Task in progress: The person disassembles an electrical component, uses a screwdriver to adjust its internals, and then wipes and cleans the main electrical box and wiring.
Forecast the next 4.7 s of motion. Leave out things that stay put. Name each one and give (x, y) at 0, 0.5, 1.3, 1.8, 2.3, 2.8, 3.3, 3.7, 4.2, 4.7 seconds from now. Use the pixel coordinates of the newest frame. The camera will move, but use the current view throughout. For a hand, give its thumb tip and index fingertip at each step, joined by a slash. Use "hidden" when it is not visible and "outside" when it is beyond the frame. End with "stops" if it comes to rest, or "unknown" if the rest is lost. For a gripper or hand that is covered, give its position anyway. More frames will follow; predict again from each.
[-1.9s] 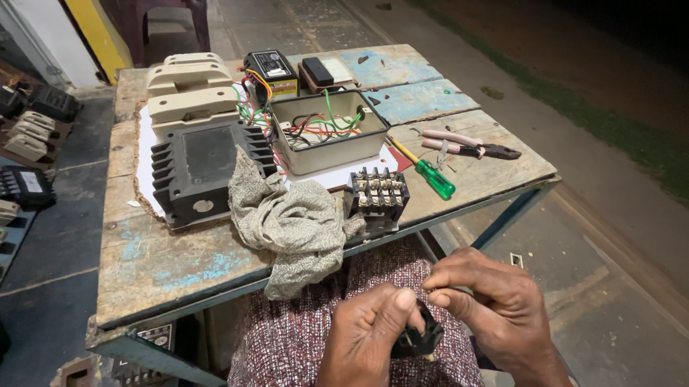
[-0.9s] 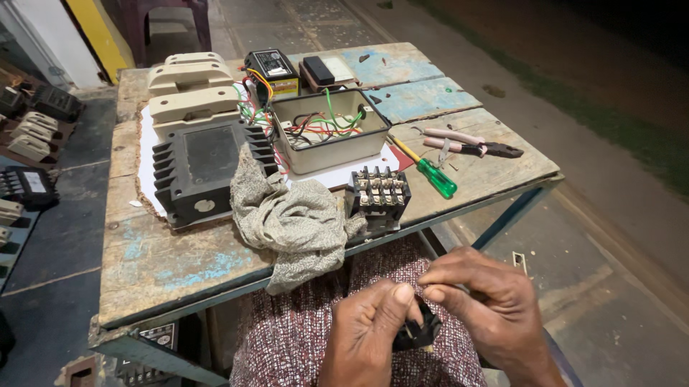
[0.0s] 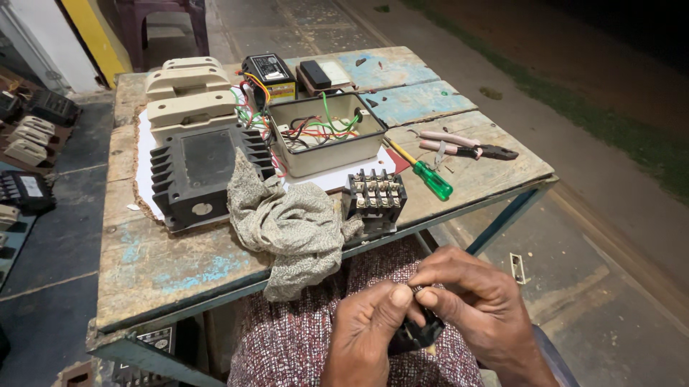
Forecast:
black plastic contactor cover: (416, 333) (397, 325) (391, 309) (396, 304) (386, 299) stops
small coil spring: (417, 289) (451, 271) (418, 288) (412, 287) hidden hidden hidden hidden hidden hidden
left hand: (398, 291)/(417, 328) (387, 295)/(401, 290) (379, 282)/(394, 276) (391, 285)/(394, 280) (408, 302)/(398, 277) (410, 299)/(401, 274) (406, 301)/(399, 277) (408, 302)/(401, 279) (407, 305)/(403, 285) (407, 309)/(404, 288)
right hand: (427, 298)/(417, 284) (466, 267)/(450, 260) (439, 293)/(422, 281) (429, 302)/(417, 285) (422, 301)/(414, 289) (423, 299)/(418, 285) (431, 296)/(417, 283) (429, 298)/(419, 288) (426, 303)/(415, 293) (429, 306)/(421, 297)

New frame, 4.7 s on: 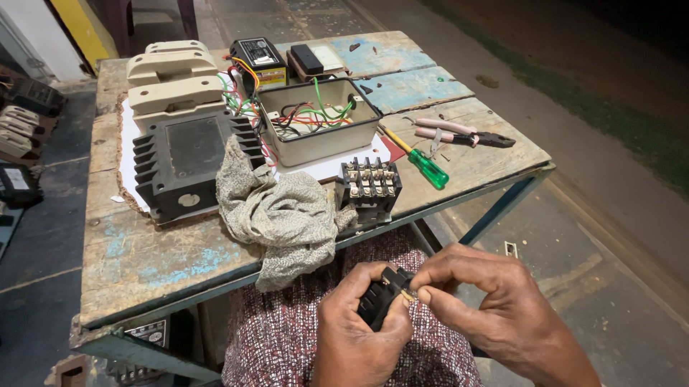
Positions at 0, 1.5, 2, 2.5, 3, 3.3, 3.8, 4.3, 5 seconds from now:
black plastic contactor cover: (382, 297) (392, 304) (396, 307) (396, 308) (401, 310) (397, 299) (391, 294) stops
left hand: (403, 301)/(401, 280) (414, 323)/(419, 302) (418, 329)/(424, 305) (417, 328)/(424, 304) (421, 331)/(428, 312) (415, 314)/(419, 293) (406, 308)/(412, 292) (402, 307)/(410, 291) (398, 305)/(409, 291)
right hand: (425, 299)/(418, 289) (427, 312)/(415, 289) (436, 316)/(429, 293) (436, 314)/(422, 299) (438, 318)/(432, 299) (438, 315)/(426, 287) (414, 305)/(420, 283) (410, 304)/(422, 281) (408, 302)/(420, 281)

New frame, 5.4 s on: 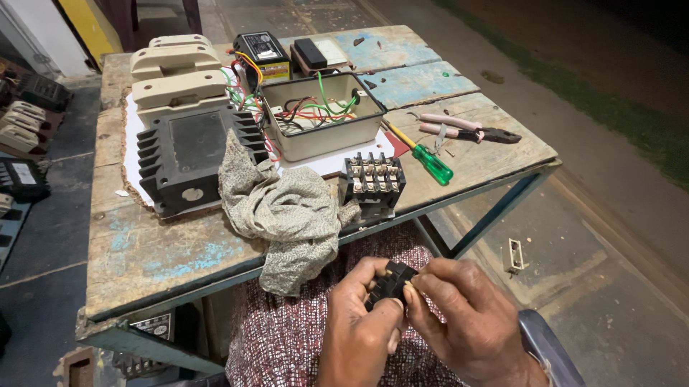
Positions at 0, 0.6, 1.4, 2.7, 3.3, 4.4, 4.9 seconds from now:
black plastic contactor cover: (390, 285) (397, 294) (393, 290) (396, 297) (399, 287) (404, 291) (384, 216)
left hand: (397, 299)/(407, 286) (398, 298)/(398, 260) (402, 298)/(399, 262) (395, 297)/(394, 252) (403, 306)/(391, 247) (408, 314)/(409, 252) (401, 224)/(388, 193)
right hand: (409, 294)/(421, 275) (429, 283)/(405, 273) (422, 285)/(404, 268) (422, 283)/(394, 260) (421, 274)/(402, 259) (429, 277)/(410, 264) (403, 273)/(401, 215)

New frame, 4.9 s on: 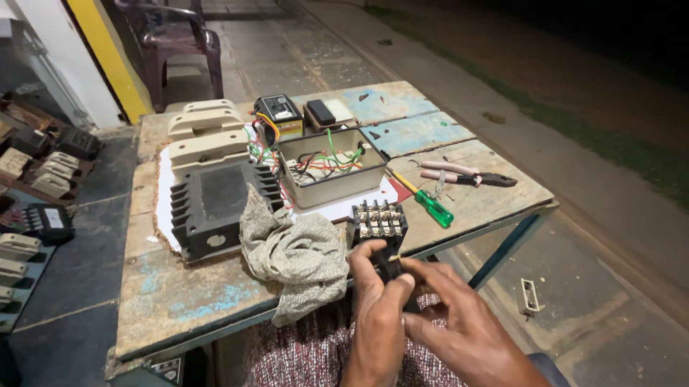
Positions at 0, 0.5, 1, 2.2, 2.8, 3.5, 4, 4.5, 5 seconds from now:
black plastic contactor cover: (388, 266) (399, 207) (381, 208) (392, 205) (395, 202) (383, 207) stops
flat grey metal strip: (440, 184) (440, 184) (440, 184) (440, 184) (436, 186) (431, 189) (394, 188) (377, 195) (372, 195)
left hand: (403, 273)/(390, 244) (345, 219)/(347, 189) (359, 212)/(363, 196) (374, 230)/(366, 203) (377, 233)/(364, 201) (372, 225)/(363, 192) (381, 201)/(382, 178) (370, 198)/(374, 185) (363, 196)/(366, 194)
right hand: (407, 320)/(403, 264) (395, 229)/(389, 189) (385, 238)/(377, 198) (457, 182)/(448, 182) (437, 196)/(431, 189) (449, 174)/(435, 175) (405, 189)/(397, 196) (382, 199)/(379, 200) (371, 199)/(372, 184)

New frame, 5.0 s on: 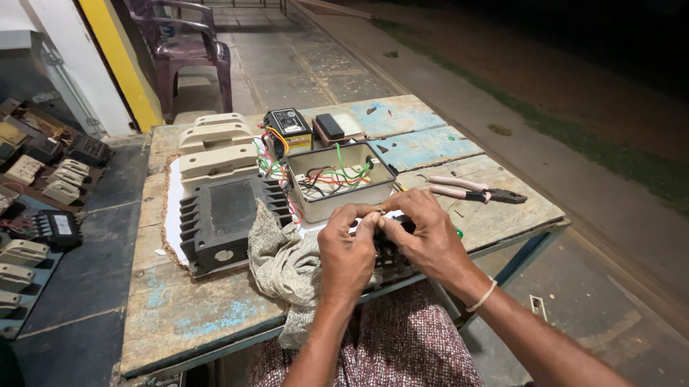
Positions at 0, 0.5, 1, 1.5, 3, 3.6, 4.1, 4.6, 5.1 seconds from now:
black plastic contactor cover: (396, 226) (396, 226) (386, 235) (394, 238) (392, 239) (394, 239) (398, 234) (404, 234) (407, 232)
flat grey metal strip: (381, 213) (373, 211) (402, 200) (380, 186) (379, 186) (375, 191) (375, 199) hidden hidden
left hand: (373, 216)/(376, 214) (365, 211)/(366, 207) (362, 221)/(363, 219) (368, 232)/(364, 228) (365, 229)/(364, 225) (368, 232)/(371, 227) (370, 230)/(373, 229) (376, 228)/(373, 232) (378, 229)/(375, 230)
right hand: (381, 220)/(382, 204) (377, 219)/(376, 200) (384, 212)/(384, 199) (371, 203)/(370, 201) (369, 203)/(370, 200) (368, 208)/(366, 201) (381, 196)/(378, 197) (438, 230)/(451, 223) (474, 212)/(474, 207)

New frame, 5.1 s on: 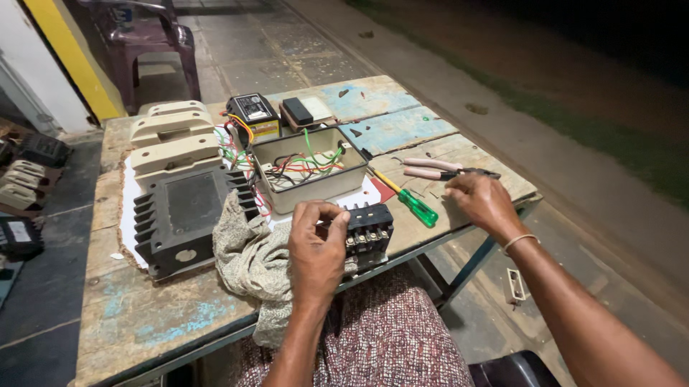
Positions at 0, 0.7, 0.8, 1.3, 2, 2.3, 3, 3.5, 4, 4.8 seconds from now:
right hand: (448, 192)/(448, 186) (436, 184)/(434, 183) (425, 187)/(421, 185) (398, 203)/(388, 196) (387, 215)/(391, 213) (385, 210)/(388, 210) (385, 208)/(394, 215) (386, 206)/(388, 207) (384, 210)/(399, 217) (384, 208)/(389, 210)

